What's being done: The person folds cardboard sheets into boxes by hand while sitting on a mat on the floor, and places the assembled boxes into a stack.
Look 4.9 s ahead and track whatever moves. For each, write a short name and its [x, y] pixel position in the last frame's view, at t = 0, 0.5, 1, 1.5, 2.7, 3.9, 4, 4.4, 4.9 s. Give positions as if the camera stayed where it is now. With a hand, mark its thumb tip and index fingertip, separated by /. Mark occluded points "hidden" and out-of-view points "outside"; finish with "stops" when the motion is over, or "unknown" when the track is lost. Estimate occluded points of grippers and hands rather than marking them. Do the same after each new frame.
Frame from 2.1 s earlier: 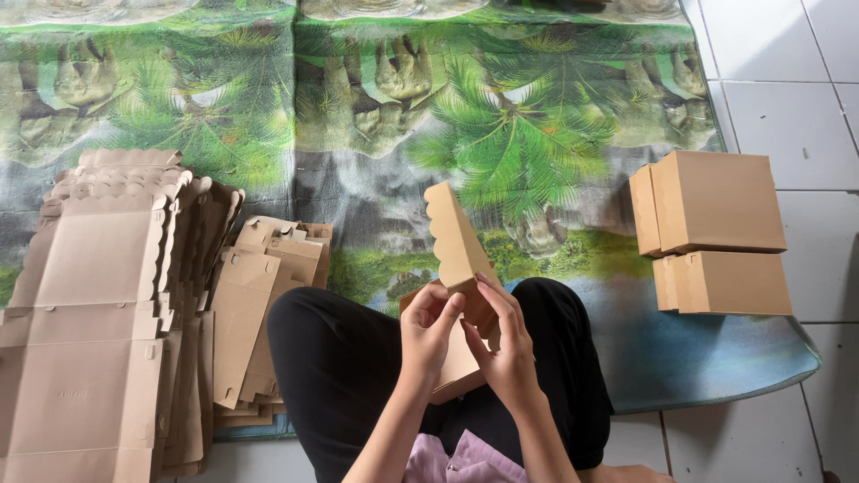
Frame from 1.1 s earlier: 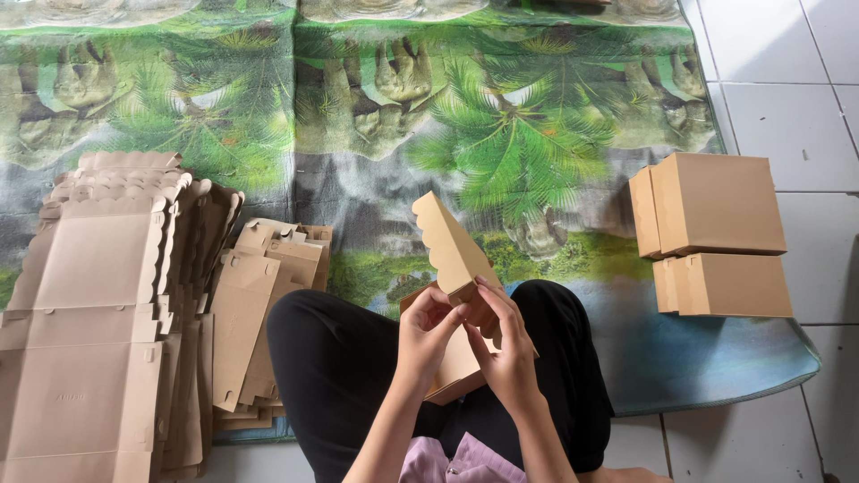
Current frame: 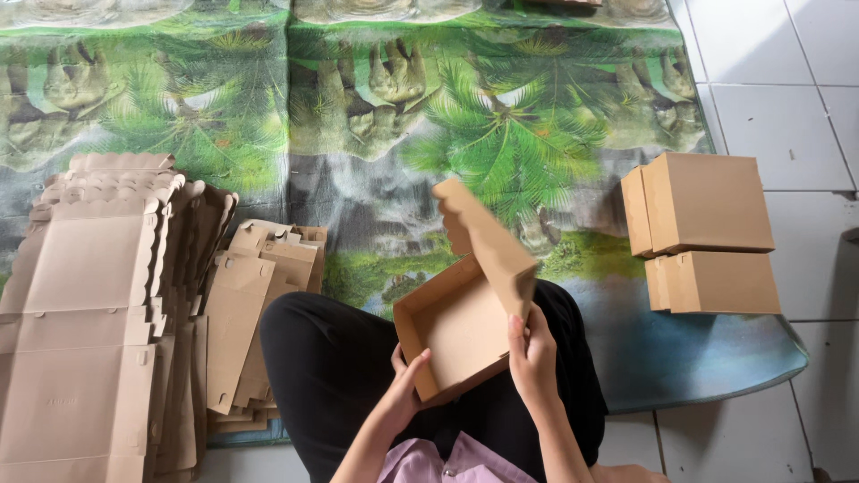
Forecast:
brown cardboard box with scalloped lid: [467, 306] [438, 245] [451, 237] [435, 242] [432, 233] [433, 234] [432, 236] [422, 253] [430, 254]
left hand: [425, 349]/[404, 341] [395, 295]/[361, 264] [401, 281]/[378, 258] [400, 279]/[377, 255] [447, 297]/[439, 255] [436, 298]/[425, 248] [428, 300]/[418, 251] [438, 337]/[379, 277] [420, 305]/[384, 281]
right hand: [515, 320]/[509, 310] [475, 287]/[496, 269] [488, 286]/[496, 281] [486, 291]/[492, 271] [473, 303]/[473, 257] [457, 304]/[460, 256] [439, 307]/[450, 259] [425, 308]/[416, 288] [444, 317]/[423, 289]

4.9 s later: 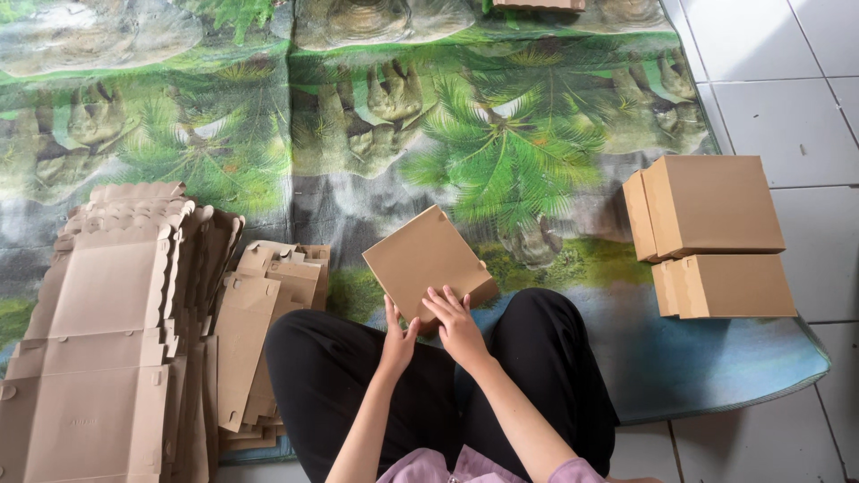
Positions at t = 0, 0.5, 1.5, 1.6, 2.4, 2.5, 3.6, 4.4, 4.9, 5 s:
brown cardboard box with scalloped lid: [427, 266] [432, 266] [428, 263] [428, 263] [411, 249] [410, 248] [411, 236] [411, 235] [410, 230] [410, 228]
left hand: [418, 317]/[383, 294] [423, 319]/[404, 288] [419, 324]/[407, 295] [419, 325]/[408, 296] [431, 326]/[401, 287] [434, 331]/[399, 288] [411, 323]/[397, 304] [408, 324]/[393, 303] [409, 318]/[403, 303] [407, 313]/[409, 311]
right hand: [443, 329]/[422, 301] [435, 376]/[425, 328] [453, 294]/[459, 296] [468, 286]/[467, 286] [418, 307]/[446, 282] [420, 304]/[450, 282] [460, 300]/[459, 260] [469, 303]/[462, 259] [454, 302]/[428, 255] [452, 299]/[427, 253]

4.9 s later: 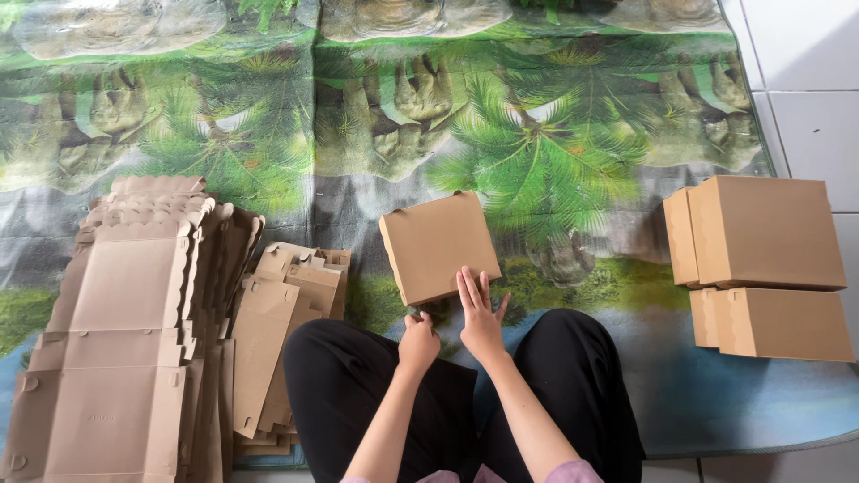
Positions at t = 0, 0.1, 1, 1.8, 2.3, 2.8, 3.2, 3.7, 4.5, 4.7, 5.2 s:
brown cardboard box with scalloped lid: [439, 247] [439, 244] [448, 243] [476, 262] [479, 266] [479, 265] [479, 265] [474, 269] stops
left hand: [431, 332]/[424, 315] [428, 327]/[429, 324] [411, 303]/[404, 286] [468, 359]/[471, 348] [434, 330]/[440, 316] [486, 311]/[470, 278] [487, 334]/[471, 278] [443, 331]/[459, 292] [447, 332]/[424, 290] [444, 327]/[431, 287] [438, 322]/[442, 290]
right hand: [481, 324]/[457, 275] [479, 322]/[456, 272] [479, 324]/[464, 278] [458, 323]/[487, 283] [505, 327]/[498, 286] [480, 329]/[497, 286] [499, 325]/[497, 284] [497, 322]/[494, 285] [458, 332]/[458, 290] [457, 320]/[445, 290] [478, 324]/[466, 282]

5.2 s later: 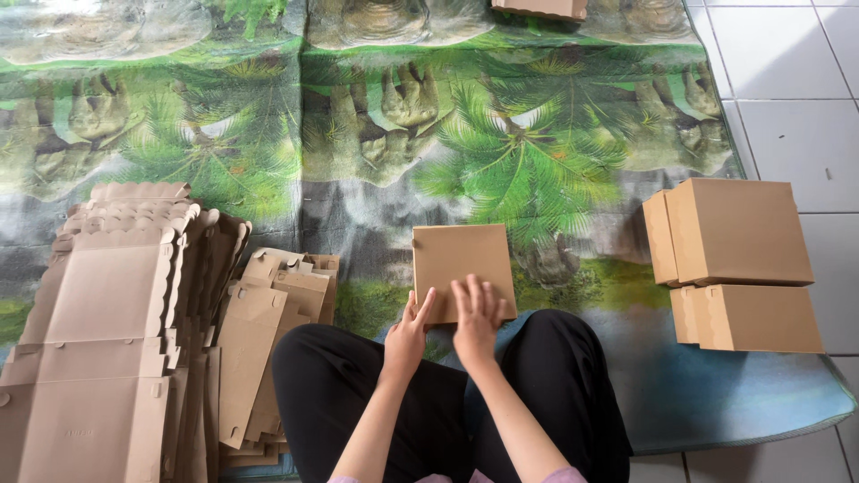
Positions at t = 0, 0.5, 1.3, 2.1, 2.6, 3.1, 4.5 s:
brown cardboard box with scalloped lid: [463, 274] [465, 271] [439, 279] [438, 275] [432, 288] [437, 286] [438, 275]
left hand: [428, 325]/[432, 293] [419, 322]/[428, 288] [429, 334]/[436, 318] [424, 351]/[444, 312] [395, 344]/[413, 329] [424, 321]/[383, 295] [425, 323]/[380, 296]
right hand: [468, 326]/[455, 285] [494, 313]/[520, 292] [461, 354]/[458, 309] [486, 324]/[493, 276] [484, 344]/[487, 317] [474, 328]/[489, 305] [482, 298]/[506, 275]

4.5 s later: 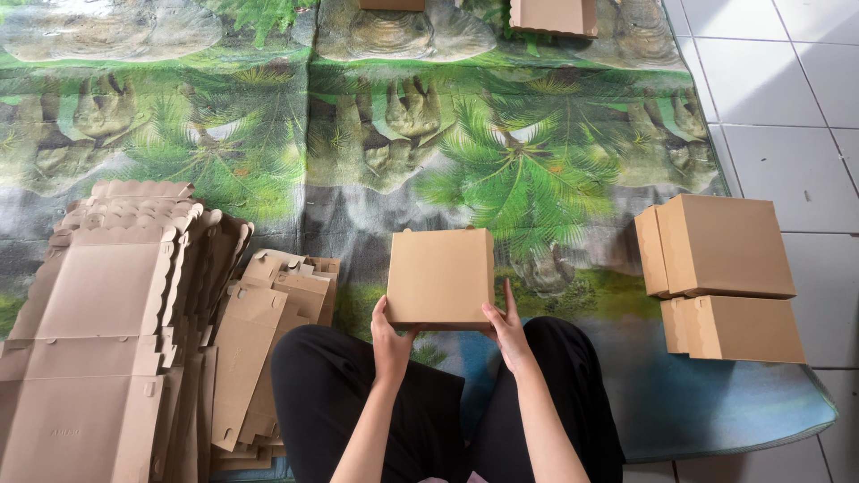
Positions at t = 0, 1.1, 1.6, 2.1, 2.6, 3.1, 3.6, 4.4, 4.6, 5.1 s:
brown cardboard box with scalloped lid: [440, 279] [439, 274] [459, 274] [557, 260] [814, 266] [835, 279] [850, 246] [780, 276] stops
left hand: [426, 326]/[382, 298] [421, 323]/[387, 303] [434, 335]/[406, 308] [428, 358]/[415, 318] [430, 357]/[419, 317] [432, 361]/[423, 320] [433, 358]/[421, 319] [444, 347]/[436, 307] [432, 337]/[433, 310] [233, 339]/[227, 316]
right hand: [483, 302]/[506, 281] [478, 307]/[482, 290] [505, 302]/[502, 299] [577, 305]/[565, 300] [747, 322]/[737, 320] [759, 311]/[756, 324] [752, 274]/[756, 287] [610, 371]/[612, 369] [601, 368]/[603, 370] [595, 369]/[598, 370]

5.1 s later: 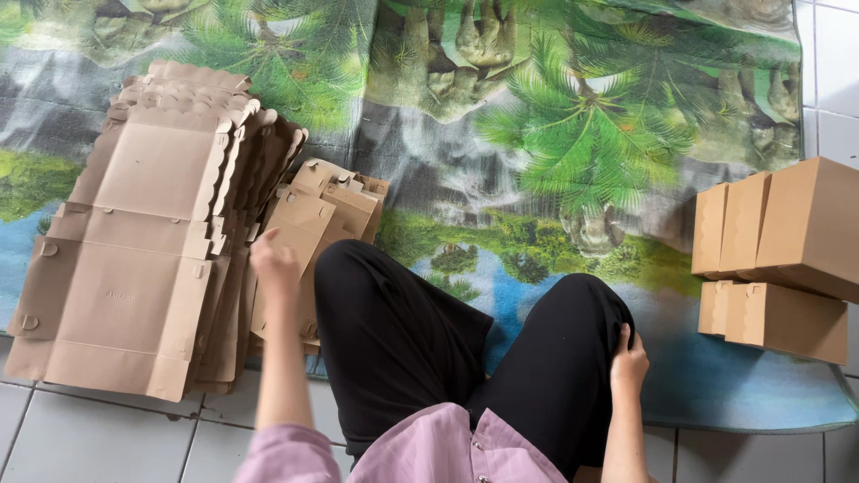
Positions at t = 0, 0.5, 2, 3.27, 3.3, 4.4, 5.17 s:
flat slotted cardboard panel: [291, 262] [293, 274] [310, 162] [562, 315] [564, 315] [562, 317] [520, 308]
pile of small cardboard panels: [315, 246] [315, 246] [315, 246] [322, 252] [322, 251] [315, 263] [328, 274]
left hand: [281, 252]/[277, 229] [291, 282]/[272, 266] [280, 136]/[269, 143] [308, 271]/[287, 248] [312, 271]/[284, 248] [317, 303]/[309, 299] [489, 302]/[484, 288]
right hand: [627, 325]/[628, 329] [626, 330]/[625, 332] [628, 329]/[626, 331] [602, 348]/[608, 322] [604, 348]/[610, 322] [603, 349]/[615, 324] [579, 314]/[550, 299]

